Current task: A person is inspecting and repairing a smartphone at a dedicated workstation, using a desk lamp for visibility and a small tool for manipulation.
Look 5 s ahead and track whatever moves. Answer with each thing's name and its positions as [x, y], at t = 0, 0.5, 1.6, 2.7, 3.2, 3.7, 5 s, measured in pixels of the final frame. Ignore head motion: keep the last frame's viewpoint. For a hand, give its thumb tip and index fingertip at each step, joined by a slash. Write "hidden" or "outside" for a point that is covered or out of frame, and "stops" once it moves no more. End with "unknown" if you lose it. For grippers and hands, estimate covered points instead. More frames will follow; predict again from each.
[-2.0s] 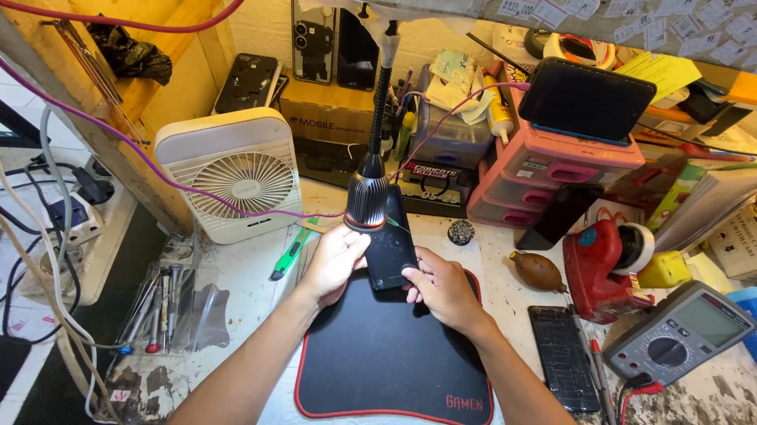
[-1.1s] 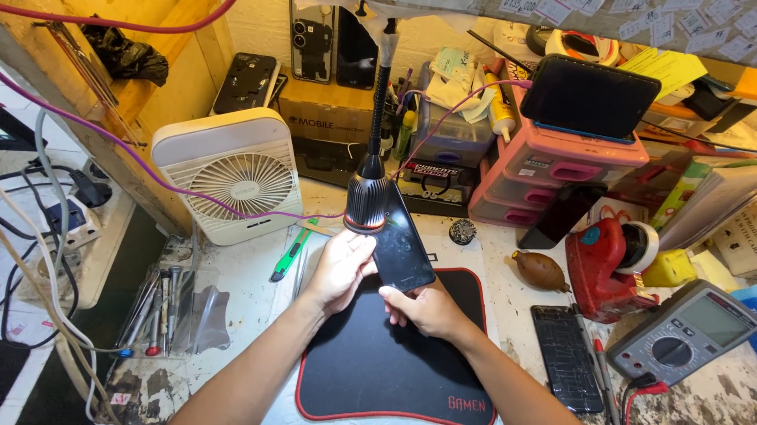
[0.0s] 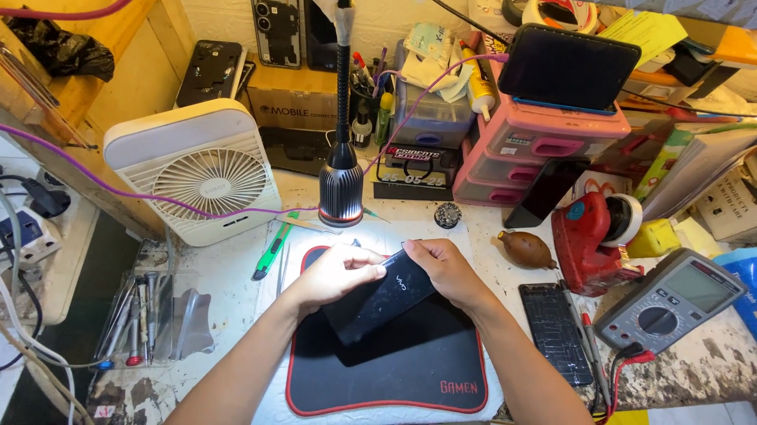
black Vivo smartphone: [378, 296] [366, 293] [362, 284] [398, 236] [386, 249] [364, 247] [382, 259]
left hand: [386, 270]/[396, 267] [374, 255]/[368, 274] [359, 236]/[376, 240] [348, 219]/[370, 244] [344, 258]/[353, 233] [343, 222]/[351, 235] [363, 228]/[375, 249]
right hand: [403, 238]/[404, 275] [399, 250]/[408, 279] [388, 254]/[393, 286] [406, 240]/[405, 276] [391, 253]/[400, 290] [371, 284]/[405, 292] [409, 230]/[416, 265]

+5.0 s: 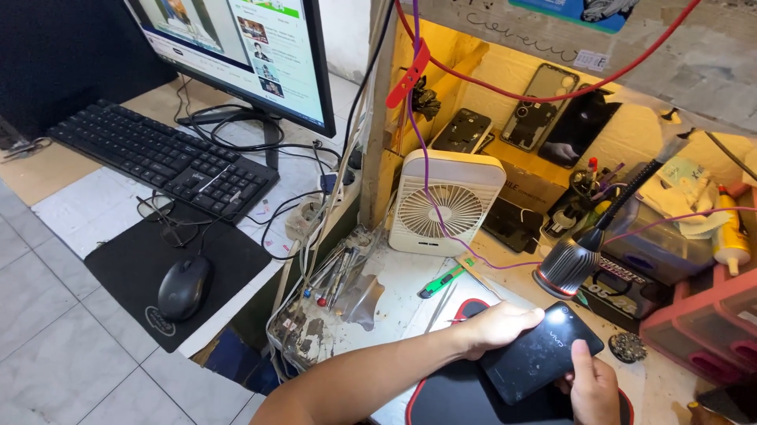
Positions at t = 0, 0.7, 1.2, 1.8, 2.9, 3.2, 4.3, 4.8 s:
black Vivo smartphone: [541, 352] [523, 379] [556, 352] [568, 353] [548, 347] [572, 342] [556, 341] [594, 355]
left hand: [543, 312]/[543, 338] [545, 312]/[537, 353] [549, 329]/[551, 355] [540, 335]/[539, 354] [550, 349]/[545, 348] [546, 322]/[556, 314] [531, 314]/[539, 318] [570, 377]/[570, 312]
right hand: [579, 340]/[570, 380] [566, 350]/[556, 394] [608, 348]/[570, 367] [612, 348]/[601, 336] [559, 354]/[555, 355] [601, 354]/[585, 341] [573, 358]/[600, 319] [635, 358]/[664, 332]

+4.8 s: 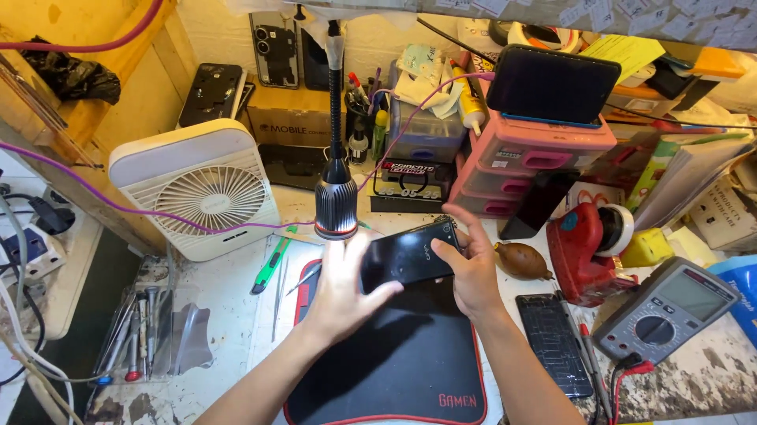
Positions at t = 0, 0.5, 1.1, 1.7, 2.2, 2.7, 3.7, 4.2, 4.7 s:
black Vivo smartphone: [408, 256] [399, 275] [400, 266] [389, 267] [387, 269] [368, 266] [370, 259] [373, 268] [376, 262]
left hand: [399, 286]/[376, 232] [396, 284]/[408, 269] [394, 279]/[401, 259] [373, 265]/[379, 258] [376, 264]/[381, 262] [352, 267]/[365, 255] [346, 250]/[359, 241] [362, 261]/[369, 254] [349, 244]/[354, 234]
right hand: [436, 240]/[448, 207] [415, 278]/[409, 259] [420, 259]/[414, 252] [399, 266]/[386, 256] [393, 271]/[383, 256] [391, 265]/[382, 262] [397, 257]/[388, 251] [392, 266]/[382, 262] [397, 271]/[399, 224]

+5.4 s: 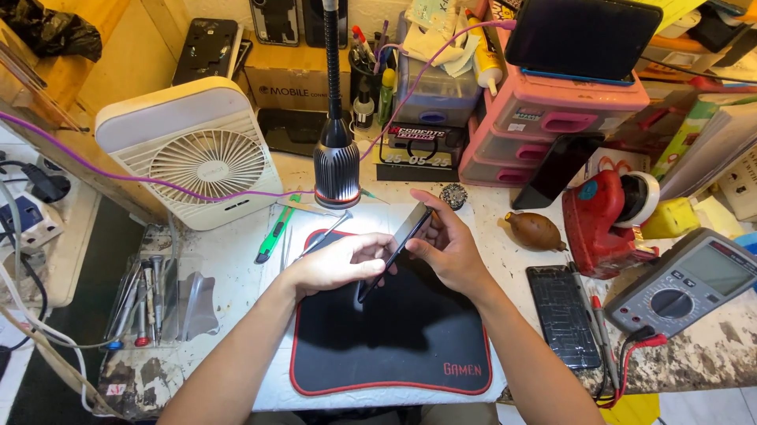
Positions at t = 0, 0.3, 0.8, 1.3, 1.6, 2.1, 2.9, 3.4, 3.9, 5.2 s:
black Vivo smartphone: [395, 250] [395, 248] [392, 216] [387, 224] [383, 233] [383, 242] [387, 259] stops
left hand: [388, 263]/[401, 248] [392, 273]/[399, 237] [392, 256]/[372, 201] [395, 261]/[378, 205] [370, 238]/[402, 247] [364, 236]/[398, 253] [374, 253]/[406, 277] stops
right hand: [405, 244]/[416, 194] [401, 255]/[417, 191] [418, 220]/[415, 213] [407, 228]/[400, 216] [399, 243]/[390, 224] [404, 231]/[424, 192] [403, 240]/[406, 220] [402, 241]/[404, 222] stops

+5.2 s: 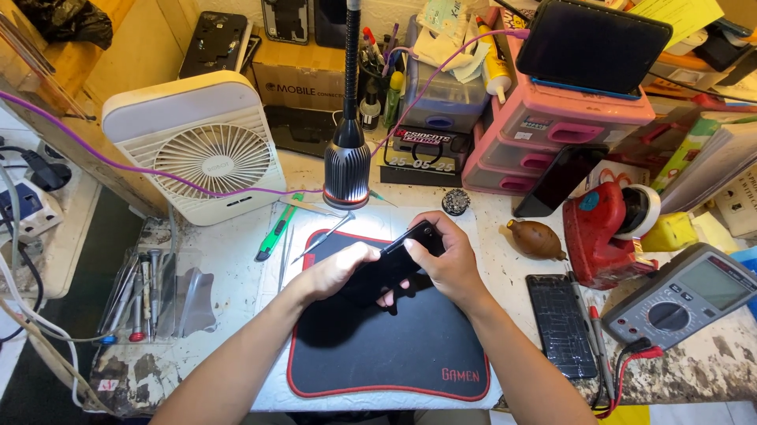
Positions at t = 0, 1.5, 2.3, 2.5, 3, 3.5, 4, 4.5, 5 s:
black Vivo smartphone: [392, 262] [402, 239] [402, 257] [402, 260] [396, 227] [396, 254] [366, 256] stops
left hand: [384, 256]/[409, 285] [395, 262]/[413, 224] [404, 285]/[421, 241] [403, 283]/[418, 236] [406, 262]/[375, 194] [379, 229]/[382, 218] [352, 203]/[371, 207] stops
right hand: [408, 242]/[412, 229] [414, 233]/[422, 196] [407, 258]/[421, 214] [412, 252]/[424, 217] [427, 225]/[408, 210] [434, 227]/[421, 216] [403, 239]/[391, 216] [404, 233]/[390, 222] [405, 232]/[390, 227]

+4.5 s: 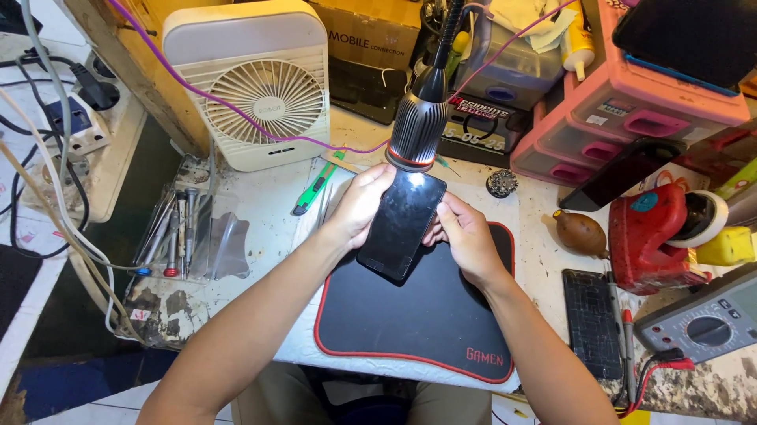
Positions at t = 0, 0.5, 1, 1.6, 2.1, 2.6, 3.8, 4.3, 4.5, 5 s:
black Vivo smartphone: [401, 226] [405, 224] [408, 227] [416, 226] [428, 243] [429, 237] [418, 217] [401, 201] stops
left hand: [394, 165]/[408, 167] [396, 168]/[409, 171] [397, 172]/[409, 175] [413, 180]/[425, 175] [433, 212]/[434, 198] [426, 205]/[430, 192] [420, 195]/[433, 186] [401, 176]/[432, 180] [394, 168]/[442, 183] [390, 164]/[440, 183]
right hand: [442, 207]/[428, 194] [443, 206]/[427, 199] [445, 204]/[431, 201] [444, 203]/[429, 206] [436, 206]/[418, 210] [438, 203]/[438, 201] [474, 217]/[455, 216] [508, 194]/[513, 177] [499, 195]/[500, 182] [473, 214]/[464, 200]

